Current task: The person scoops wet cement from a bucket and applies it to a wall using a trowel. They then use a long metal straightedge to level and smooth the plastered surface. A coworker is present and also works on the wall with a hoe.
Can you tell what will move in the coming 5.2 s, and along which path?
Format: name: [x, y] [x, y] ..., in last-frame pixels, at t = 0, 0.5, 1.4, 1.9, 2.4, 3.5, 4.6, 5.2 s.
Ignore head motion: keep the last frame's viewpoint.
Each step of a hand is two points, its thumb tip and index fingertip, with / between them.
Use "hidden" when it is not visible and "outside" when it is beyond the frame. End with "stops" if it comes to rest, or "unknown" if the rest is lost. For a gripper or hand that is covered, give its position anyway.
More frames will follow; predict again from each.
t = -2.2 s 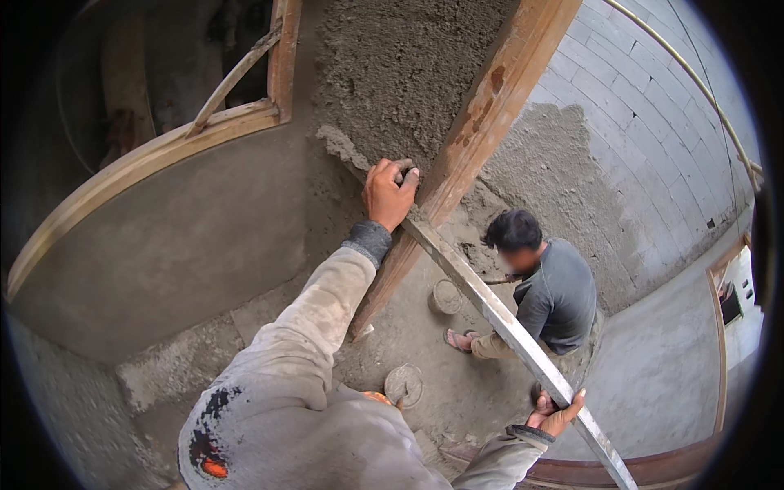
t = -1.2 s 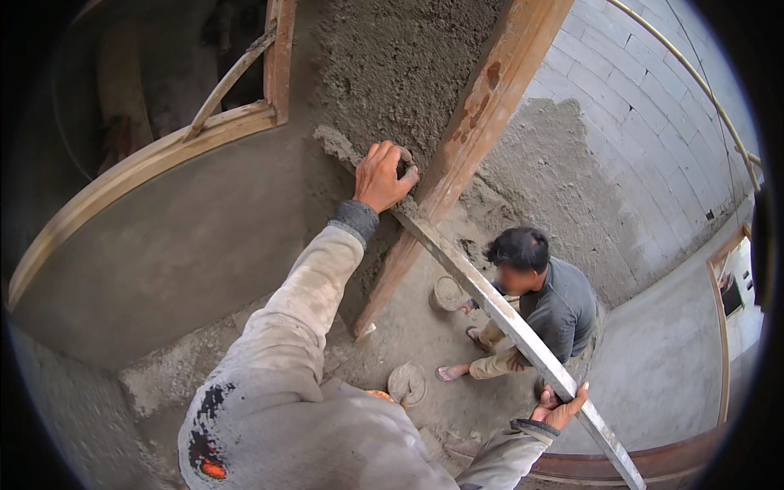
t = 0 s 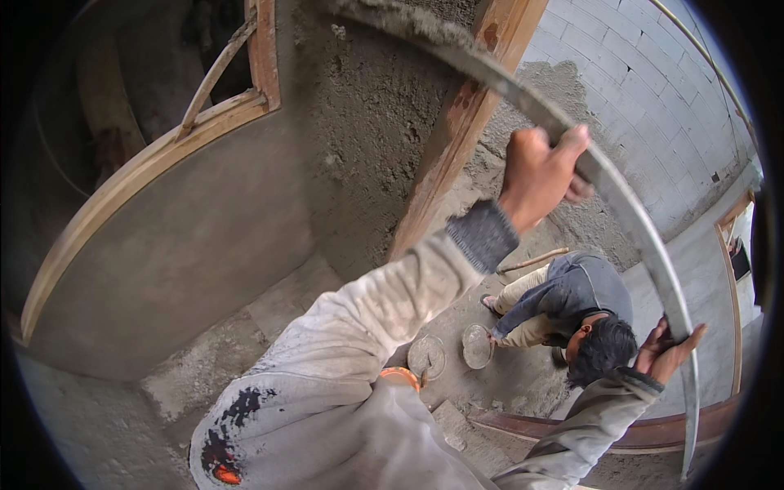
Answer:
long metal straightedge: [588, 159] [572, 183] [477, 307] [515, 240] [572, 189] [588, 166] [528, 154] [591, 56]
left hand: [587, 137]/[589, 164] [552, 143]/[554, 168] [456, 295]/[462, 299] [507, 214]/[501, 231] [571, 155]/[548, 185] [555, 109]/[560, 138] [465, 97]/[469, 125] outside
right hand: [703, 328]/[682, 315] [676, 346]/[660, 333] [602, 405]/[595, 400] [609, 367]/[601, 366] [621, 367]/[611, 365] [700, 371]/[696, 358] [685, 338]/[672, 323] [715, 314]/[712, 299]

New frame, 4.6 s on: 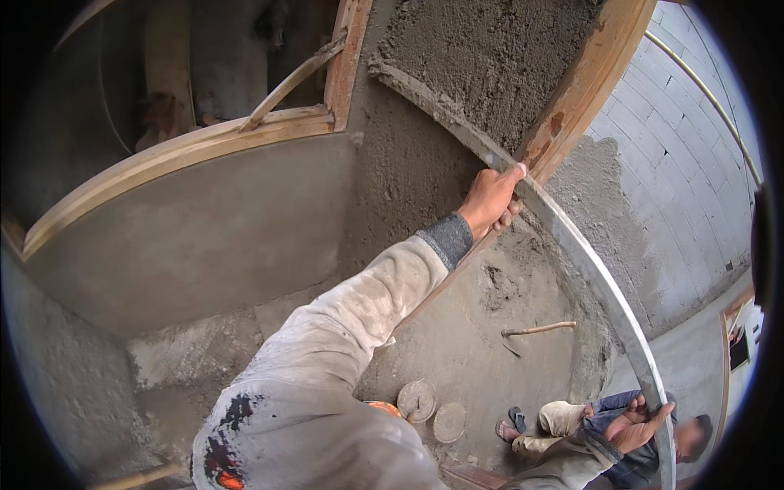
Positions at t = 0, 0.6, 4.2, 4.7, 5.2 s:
long metal straightedge: [564, 230] [633, 154] hidden hidden hidden
left hand: [522, 169]/[519, 195] [578, 66]/[577, 90] unknown
right hand: [669, 410]/[660, 396] [701, 389]/[700, 377] unknown

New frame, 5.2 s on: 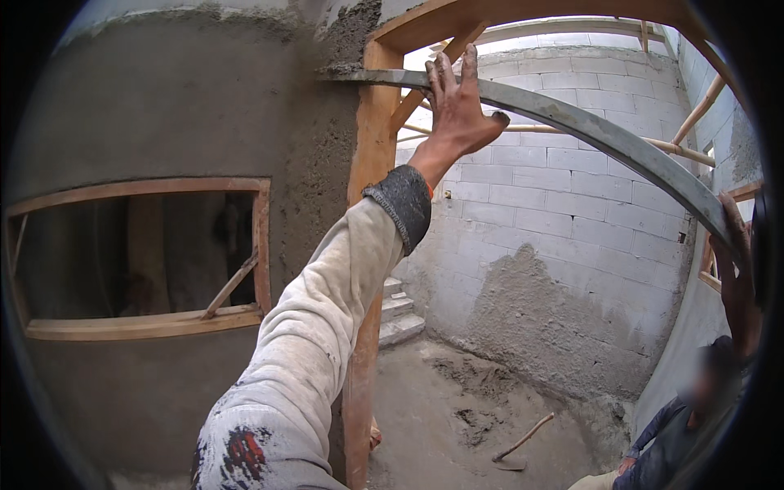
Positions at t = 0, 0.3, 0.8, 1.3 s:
long metal straightedge: [564, 118] [555, 169] [624, 25] [557, 152]
left hand: [502, 112]/[471, 53] [558, 196]/[519, 134] [598, 30]/outside [556, 186]/[507, 126]
right hand: [723, 243]/[729, 198] [714, 275]/[719, 236] unknown

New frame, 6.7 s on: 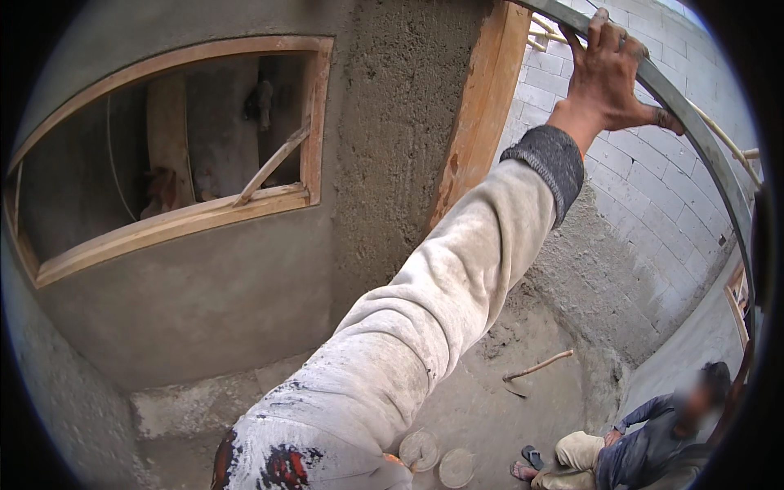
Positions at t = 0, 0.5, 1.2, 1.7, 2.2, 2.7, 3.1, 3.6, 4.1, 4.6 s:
long metal straightedge: [649, 78] [627, 116] [571, 228] [533, 307] [489, 335] [475, 334] [440, 354] [463, 303] [433, 351] [449, 339]
left hand: [675, 143]/[640, 61] [652, 183]/[620, 89] [601, 291]/[583, 219] [552, 347]/[539, 299] [512, 382]/[503, 343] [465, 310]/[454, 316] [442, 345]/[438, 361] [453, 280]/[451, 303] [430, 340]/[429, 360] [433, 328]/[429, 350]

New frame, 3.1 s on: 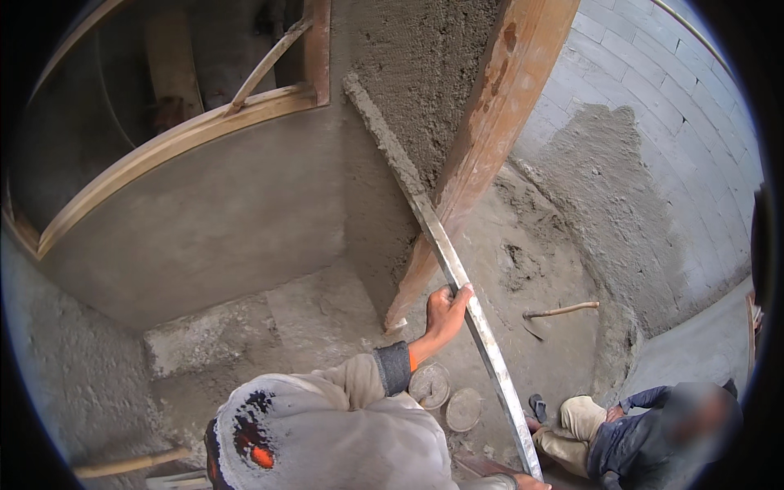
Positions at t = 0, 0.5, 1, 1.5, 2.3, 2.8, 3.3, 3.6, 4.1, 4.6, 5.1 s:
long metal straightedge: [466, 294] [501, 234] [456, 283] [477, 274] [440, 308] [445, 307] [487, 246] [468, 289] [438, 321] [428, 340] [422, 344]
left hand: [469, 286]/[462, 304] [496, 205]/[489, 236] [455, 276]/[451, 299] [460, 263]/[453, 290] [440, 305]/[440, 322] [441, 299]/[440, 319] [488, 231]/[478, 262] [461, 278]/[456, 303] [434, 308]/[436, 324] [422, 323]/[424, 338] [418, 325]/[419, 339]
right hand: [562, 484]/[565, 487] [554, 468]/[547, 459] [523, 464]/[514, 467] [537, 460]/[527, 455] [519, 465]/[517, 465] [515, 473]/[515, 475] [540, 471]/[539, 467] [531, 476]/[527, 473] [525, 478]/[516, 473] [515, 474]/[505, 468] [512, 477]/[506, 472]

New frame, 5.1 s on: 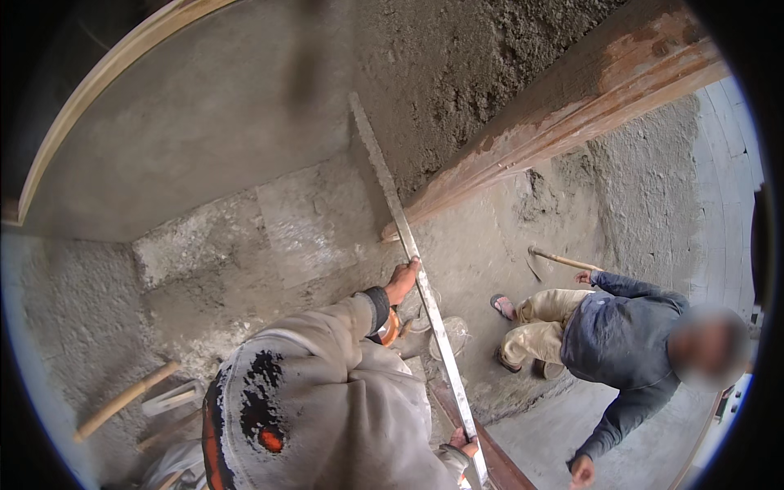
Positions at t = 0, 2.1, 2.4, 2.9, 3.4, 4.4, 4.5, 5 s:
long metal straightedge: [419, 276] [316, 241] [77, 193] [255, 135] [114, 119] [141, 168] [157, 182] [153, 225]
pink plastic scoop basin with yellow sponge: hidden hidden hidden hidden [268, 389] [268, 389] [268, 389] [235, 411]
left hand: [418, 257]/[416, 274] [188, 246]/[198, 251] [186, 238]/[194, 242] [156, 232]/[173, 174] [138, 158]/[143, 146] [174, 212]/[176, 196] [181, 210]/[185, 194] [179, 261]/[190, 236]
right hand: [476, 437]/[473, 428] [320, 190]/[347, 204] unknown

